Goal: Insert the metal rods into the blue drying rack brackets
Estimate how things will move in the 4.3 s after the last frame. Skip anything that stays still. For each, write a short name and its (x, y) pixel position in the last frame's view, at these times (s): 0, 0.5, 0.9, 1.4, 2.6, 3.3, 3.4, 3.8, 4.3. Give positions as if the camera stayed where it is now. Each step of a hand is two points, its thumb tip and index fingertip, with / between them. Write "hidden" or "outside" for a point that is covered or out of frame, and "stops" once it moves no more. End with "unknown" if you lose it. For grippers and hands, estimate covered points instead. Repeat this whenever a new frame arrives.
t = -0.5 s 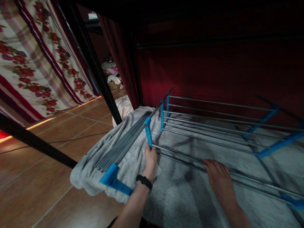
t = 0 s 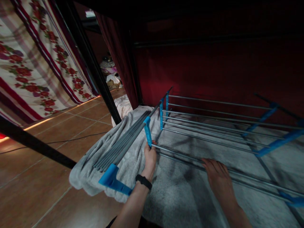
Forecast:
gray metal rod: (209, 163) (205, 161) (204, 161) (213, 165) (198, 162) stops
gray metal rod: (221, 120) (221, 120) (221, 120) (221, 120) (218, 112) stops
left hand: (155, 144)/(155, 143) (157, 142)/(155, 141) (156, 143)/(154, 141) (151, 149)/(147, 147) (154, 139)/(154, 137) (154, 141)/(154, 139) stops
right hand: (205, 168)/(202, 162) (204, 164)/(200, 158) (203, 163)/(200, 158) (228, 171)/(226, 161) (174, 113)/(172, 110) (175, 110)/(174, 109) stops

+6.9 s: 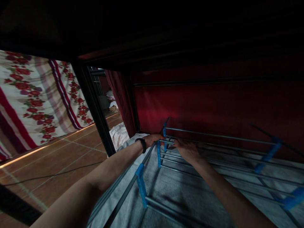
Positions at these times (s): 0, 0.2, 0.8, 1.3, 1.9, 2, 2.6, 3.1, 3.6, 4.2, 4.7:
drying rack with blue brackets: (207, 174) (206, 175) (206, 176) (212, 179) (215, 176) stops
gray metal rod: (216, 155) (216, 155) (215, 155) (212, 150) (207, 147) (206, 146) (204, 144) stops
left hand: (169, 140)/(168, 140) (169, 140)/(168, 140) (169, 141)/(168, 140) (170, 138)/(166, 139) (218, 155)/(221, 152) unknown
right hand: (175, 146)/(174, 146) (175, 146)/(175, 147) (174, 147)/(173, 146) (204, 151)/(198, 146) (249, 160)/(239, 151) (268, 155)/(258, 145) outside/(300, 158) (303, 158)/(297, 156) outside/(299, 156) outside/(300, 157) (298, 165)/(292, 158)

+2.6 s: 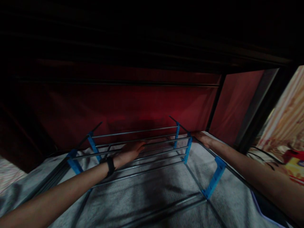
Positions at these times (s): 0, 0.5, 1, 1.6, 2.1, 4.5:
drying rack with blue brackets: (145, 170) (146, 170) (145, 170) (144, 169) (145, 169) (140, 175)
gray metal rod: (139, 144) (139, 144) (139, 144) (137, 144) (138, 145) (146, 147)
left hand: (144, 147)/(147, 145) (144, 147)/(147, 144) (144, 147)/(146, 144) (144, 148)/(147, 144) (144, 147)/(146, 145) (80, 165)/(85, 161)
right hand: (187, 133)/(186, 133) (186, 133)/(185, 133) (186, 133)/(185, 133) (186, 134)/(185, 133) (185, 138)/(183, 135) (184, 140)/(184, 142)

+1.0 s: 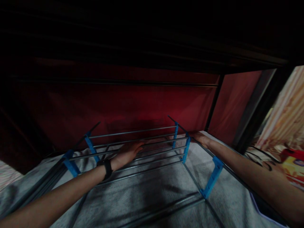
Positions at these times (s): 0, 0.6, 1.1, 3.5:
drying rack with blue brackets: (143, 171) (143, 170) (143, 170) (139, 176)
gray metal rod: (137, 144) (136, 145) (137, 145) (145, 148)
left hand: (142, 148)/(145, 145) (142, 149)/(145, 145) (142, 148)/(145, 145) (77, 166)/(83, 162)
right hand: (185, 133)/(184, 133) (185, 135)/(184, 133) (183, 139)/(182, 135) (182, 140)/(183, 142)

